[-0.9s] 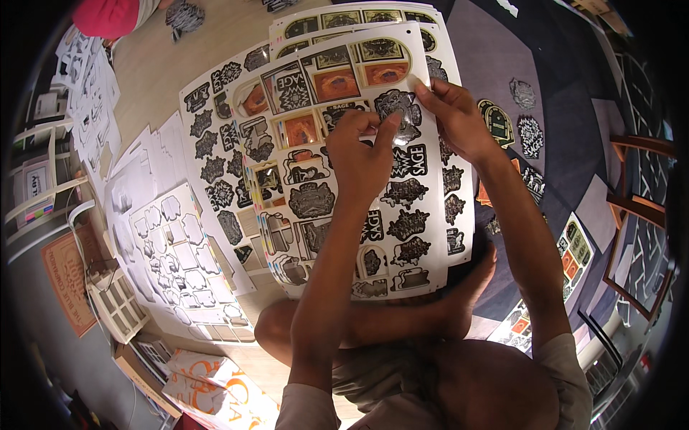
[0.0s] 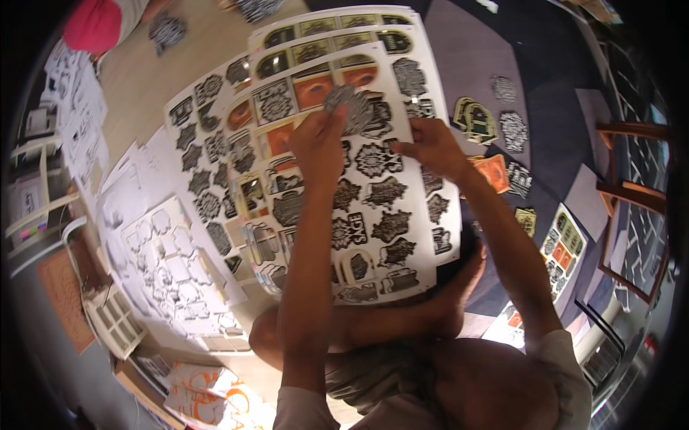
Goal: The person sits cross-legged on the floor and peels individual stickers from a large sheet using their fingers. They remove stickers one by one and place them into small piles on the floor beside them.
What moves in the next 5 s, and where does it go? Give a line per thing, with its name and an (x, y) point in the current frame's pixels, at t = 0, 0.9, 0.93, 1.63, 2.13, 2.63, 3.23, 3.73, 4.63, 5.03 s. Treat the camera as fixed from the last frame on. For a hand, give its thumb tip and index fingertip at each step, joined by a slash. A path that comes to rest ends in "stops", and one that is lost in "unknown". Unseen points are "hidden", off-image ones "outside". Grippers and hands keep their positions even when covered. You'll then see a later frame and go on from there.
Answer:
gray patterned die-cut sticker: (348, 109) (522, 137) (522, 129) (510, 186) (517, 204) (516, 124) (503, 89) stops
left hand: (341, 106)/(341, 118) (336, 245)/(330, 235) (334, 247)/(328, 237) (314, 247)/(311, 239) (307, 257)/(305, 249) (316, 255)/(314, 248) (318, 184)/(309, 172) (338, 145)/(321, 138) (347, 122)/(335, 125) (347, 126)/(335, 125)
right hand: (392, 144)/(398, 133) (538, 142)/(537, 136) (534, 132)/(535, 126) (521, 185)/(520, 174) (526, 206)/(527, 196) (530, 124)/(527, 116) (422, 160)/(435, 150) (393, 169)/(411, 160) (379, 148)/(373, 137) (376, 142)/(374, 132)

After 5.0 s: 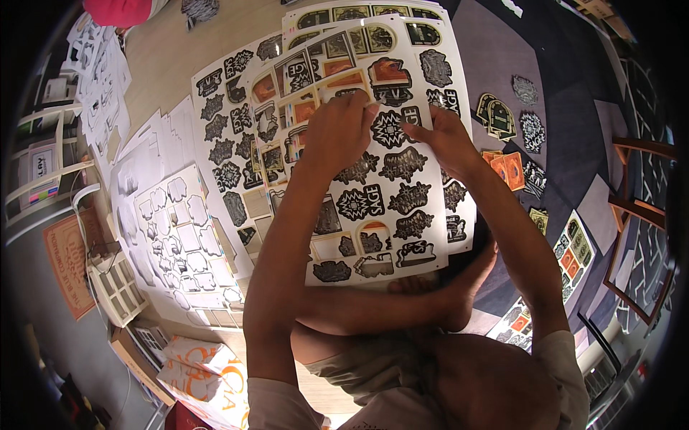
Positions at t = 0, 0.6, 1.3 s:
left hand: (374, 107)/(363, 106) (381, 99)/(377, 100) (381, 103)/(378, 105)
right hand: (401, 126)/(399, 117) (405, 130)/(402, 114) (416, 134)/(413, 128)

